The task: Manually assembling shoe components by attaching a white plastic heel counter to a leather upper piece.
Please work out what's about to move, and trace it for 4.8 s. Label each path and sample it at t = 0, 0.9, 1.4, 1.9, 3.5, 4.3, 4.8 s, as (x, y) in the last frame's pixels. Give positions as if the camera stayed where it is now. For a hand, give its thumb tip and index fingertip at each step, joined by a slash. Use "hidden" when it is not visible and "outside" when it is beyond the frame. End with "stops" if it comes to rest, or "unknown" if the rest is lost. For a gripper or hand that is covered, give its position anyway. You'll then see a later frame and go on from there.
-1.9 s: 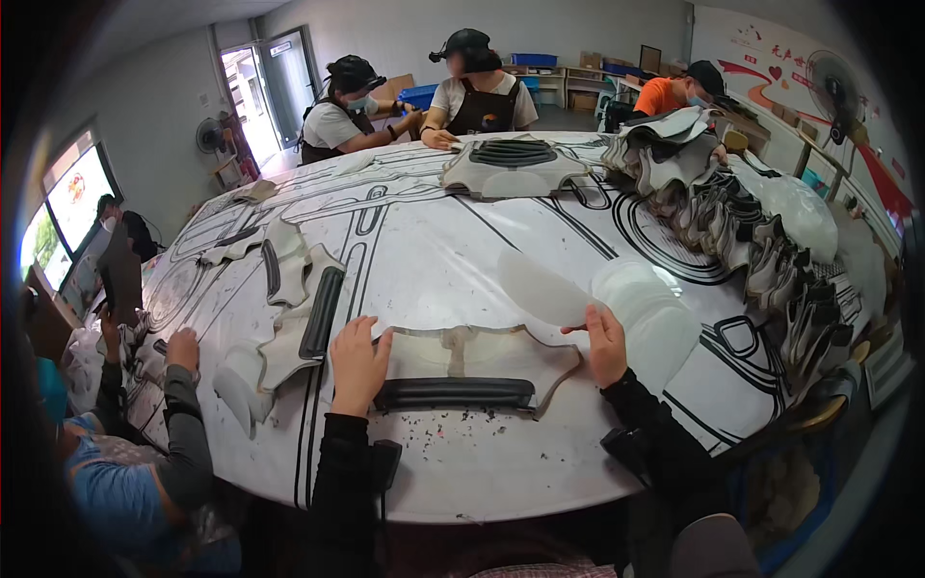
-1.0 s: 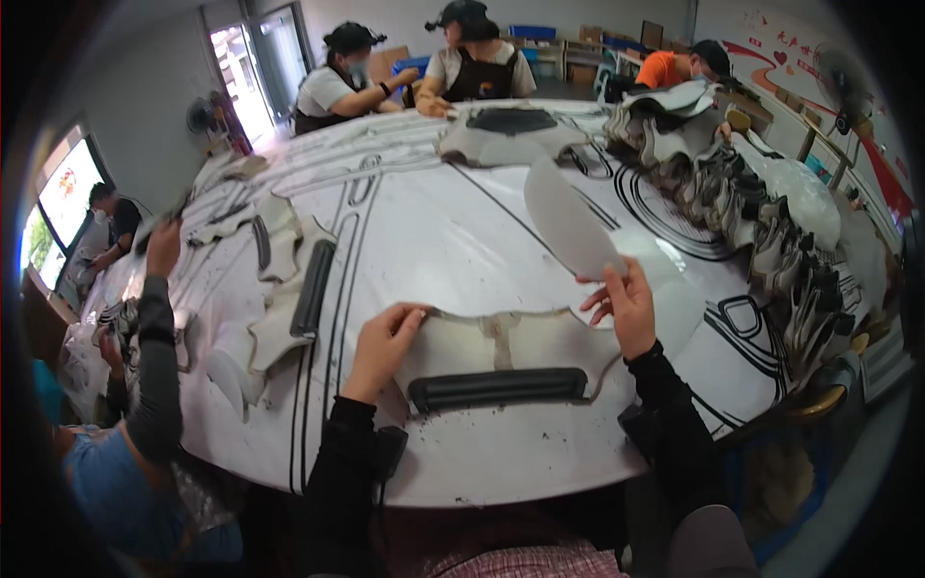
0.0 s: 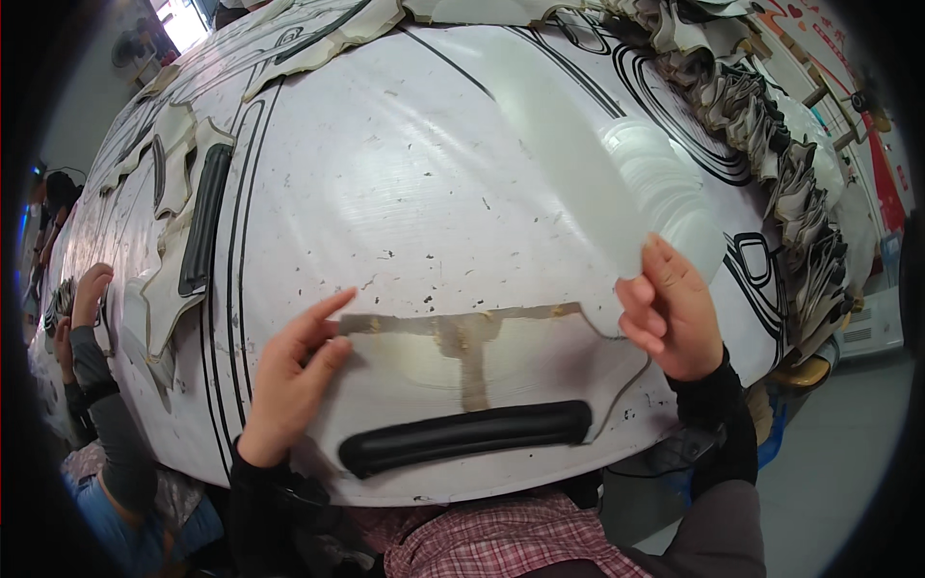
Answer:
grey leather shoe upper with black padded collar: (471, 390) (470, 411) stops
white plastic heel counter: (572, 159) (470, 386) (464, 375) (462, 370) stops
left hand: (347, 342)/(348, 292) (356, 377)/(347, 355) (354, 378)/(344, 354) (350, 382)/(352, 347) (349, 380)/(360, 351) (351, 378)/(360, 348) (368, 398)/(359, 351)
right hand: (649, 241)/(631, 257) (559, 337)/(563, 359) (560, 342)/(563, 362) (564, 335)/(565, 355) (556, 337)/(563, 356) (547, 334)/(570, 357) (550, 330)/(571, 355)

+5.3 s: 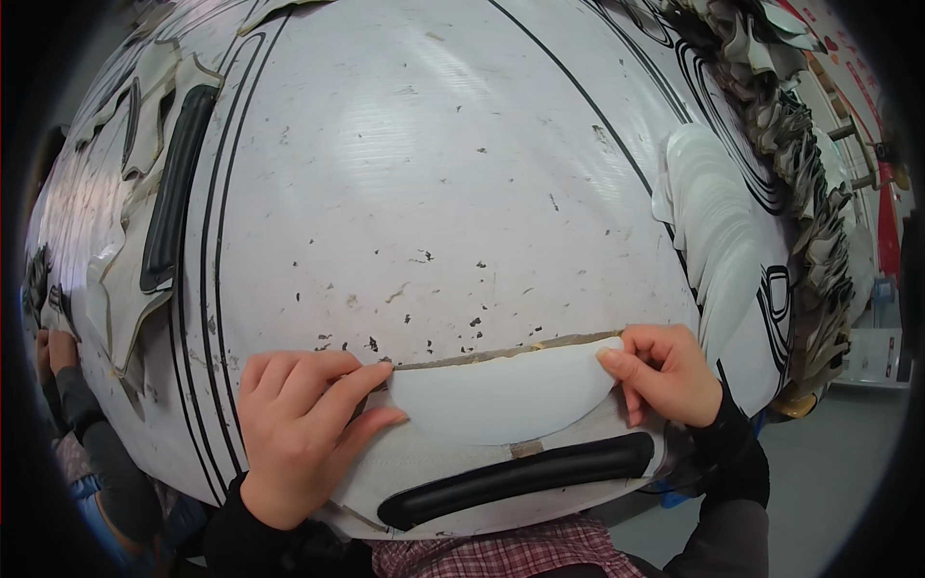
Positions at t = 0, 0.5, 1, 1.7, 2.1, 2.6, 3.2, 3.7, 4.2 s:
grey leather shoe upper with black padded collar: (520, 448) (520, 448) (520, 448) (520, 448) (520, 448) (520, 448) (520, 448) (520, 448) (497, 425)
white plastic heel counter: (502, 397) (504, 398) (505, 398) (501, 397) (499, 392) (494, 384) (500, 357) (487, 361) (459, 362)
left hand: (391, 416)/(375, 373) (401, 427)/(375, 373) (403, 428)/(375, 375) (400, 421)/(374, 376) (401, 425)/(372, 376) (396, 419)/(374, 370) (412, 419)/(415, 367) (481, 450)/(498, 394) (397, 373)/(361, 315)
right hand: (604, 355)/(623, 383) (612, 342)/(615, 376) (611, 341)/(614, 377) (605, 355)/(620, 388) (591, 361)/(620, 374) (582, 344)/(612, 371) (550, 306)/(603, 306) (523, 398)/(529, 376) (503, 376)/(506, 295)

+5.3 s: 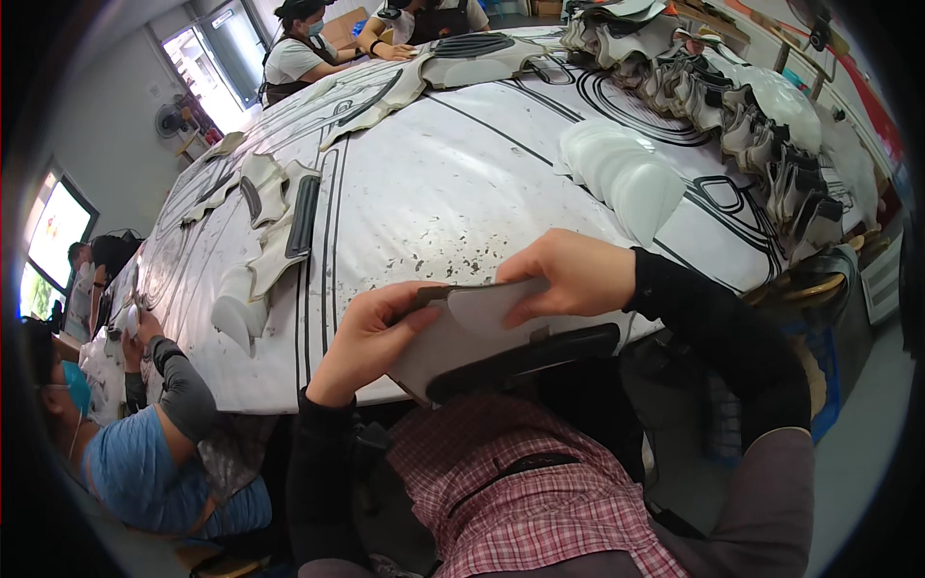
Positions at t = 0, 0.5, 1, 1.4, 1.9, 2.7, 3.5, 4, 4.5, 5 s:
grey leather shoe upper with black padded collar: (499, 341) (514, 339) (513, 357) (520, 364) (510, 371) (487, 322) (465, 256) (468, 265) (491, 247) (496, 340)
white plastic heel counter: (488, 308) (502, 307) (490, 312) (499, 318) (486, 322) (486, 287) (465, 243) (464, 248) (503, 239) (494, 304)
left hand: (438, 313)/(451, 293) (445, 325)/(455, 311) (465, 329)/(458, 315) (465, 328)/(455, 322) (461, 322)/(448, 314) (446, 310)/(448, 293) (369, 249)/(351, 234) (359, 252)/(340, 238) (467, 314)/(461, 281) (520, 443)/(461, 258)
right hand: (519, 324)/(505, 299) (522, 321)/(521, 297) (498, 330)/(499, 298) (492, 318)/(499, 294) (483, 315)/(484, 297) (491, 301)/(504, 284) (554, 250)/(549, 245) (559, 245)/(571, 250) (528, 228)/(542, 231) (511, 288)/(543, 266)

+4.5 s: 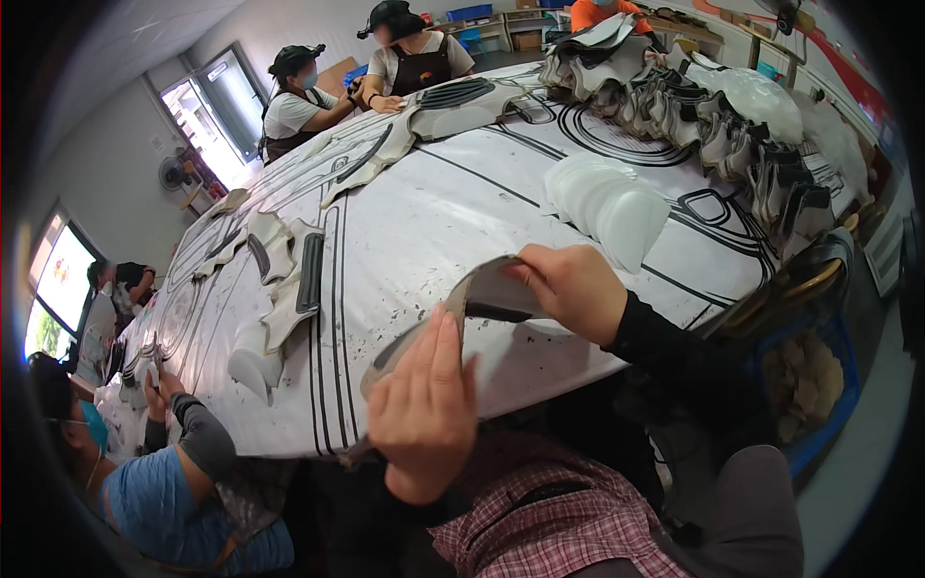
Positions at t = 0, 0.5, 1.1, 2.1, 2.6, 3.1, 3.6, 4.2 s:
grey leather shoe upper with black padded collar: (474, 296) (485, 378) (481, 386) (511, 441) (514, 436) (501, 441) (513, 489) (506, 490)
white plastic heel counter: (488, 286) (484, 346) (446, 315) hidden hidden hidden (470, 441) hidden
left hand: (461, 357)/(451, 328) (518, 469)/(451, 307) (489, 363)/(426, 300) (435, 334)/(451, 298) (383, 322)/(428, 288) (355, 329)/(402, 288) (413, 361)/(404, 297) (406, 329)/(413, 278)
right hand: (512, 273)/(526, 274) (498, 330)/(527, 307) (483, 338)/(494, 321) (437, 374)/(477, 391) (483, 332)/(508, 362) (523, 283)/(537, 365) (518, 392)/(509, 415) (436, 466)/(490, 441)

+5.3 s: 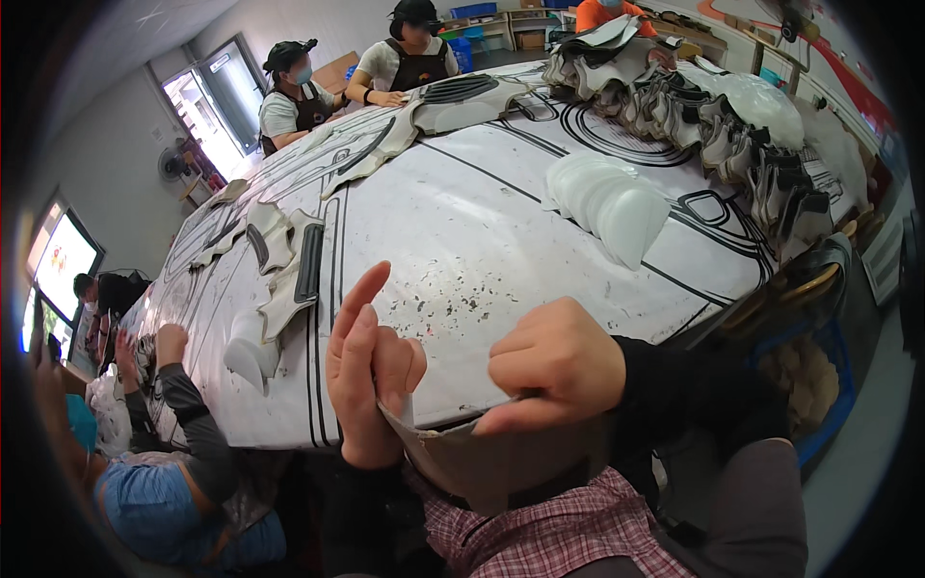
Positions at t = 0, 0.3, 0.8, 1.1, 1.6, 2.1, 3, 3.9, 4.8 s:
grey leather shoe upper with black padded collar: (494, 465) (502, 503) (515, 476) (503, 401) (522, 422) (528, 455) (515, 466) (494, 409) (460, 382)
white plastic heel counter: hidden hidden (461, 411) hidden hidden hidden hidden hidden (462, 364)
left hand: (357, 312)/(386, 268) (460, 375)/(461, 312) (436, 325)/(465, 306) (397, 312)/(382, 269) (471, 382)/(471, 319) (490, 429)/(501, 363) (405, 349)/(467, 350) (366, 323)/(389, 314) (512, 427)/(481, 335)
right hand: (478, 427)/(529, 393) (456, 467)/(494, 427) (487, 354)/(473, 413) (494, 296)/(529, 320) (496, 324)/(525, 341) (496, 395)/(524, 393) (506, 345)/(536, 383) (498, 296)/(525, 330) (466, 417)/(518, 380)

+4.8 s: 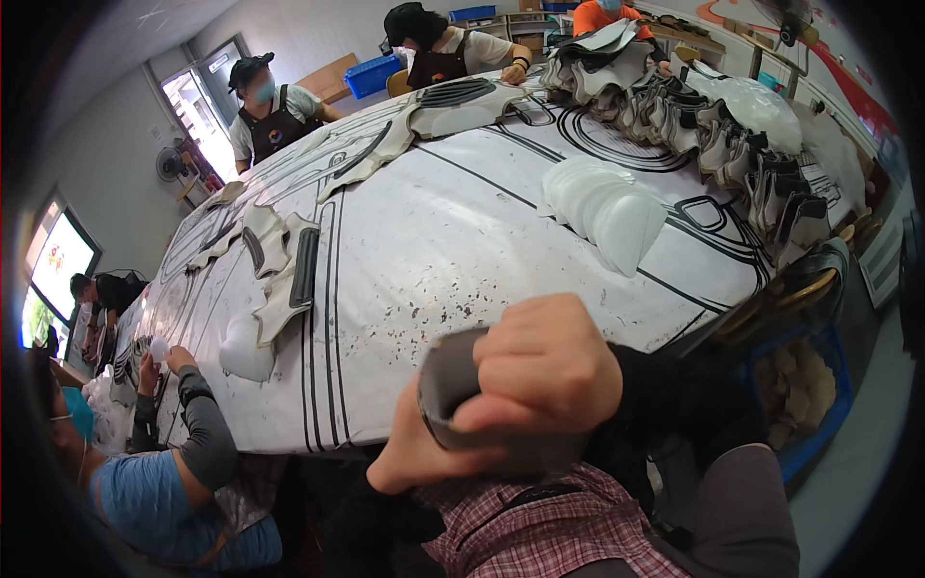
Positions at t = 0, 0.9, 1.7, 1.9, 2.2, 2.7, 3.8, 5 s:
grey leather shoe upper with black padded collar: (455, 387) (440, 389) (461, 394) (462, 394) (424, 362) (447, 388) (464, 449) (580, 142)
white plastic heel counter: (457, 370) (503, 451) (523, 424) (498, 342) (440, 289) (469, 346) hidden hidden
left hand: (506, 431)/(477, 341) (505, 441)/(463, 337) (510, 417)/(464, 342) (512, 431)/(468, 336) (491, 388)/(412, 298) (505, 437)/(457, 348) (373, 363)/(375, 320) (447, 339)/(434, 297)
right hand: (460, 421)/(511, 386) (497, 357)/(522, 331) (483, 366)/(508, 339) (498, 366)/(501, 322) (471, 428)/(486, 368) (473, 436)/(498, 409) (474, 443)/(499, 412) (599, 162)/(592, 150)

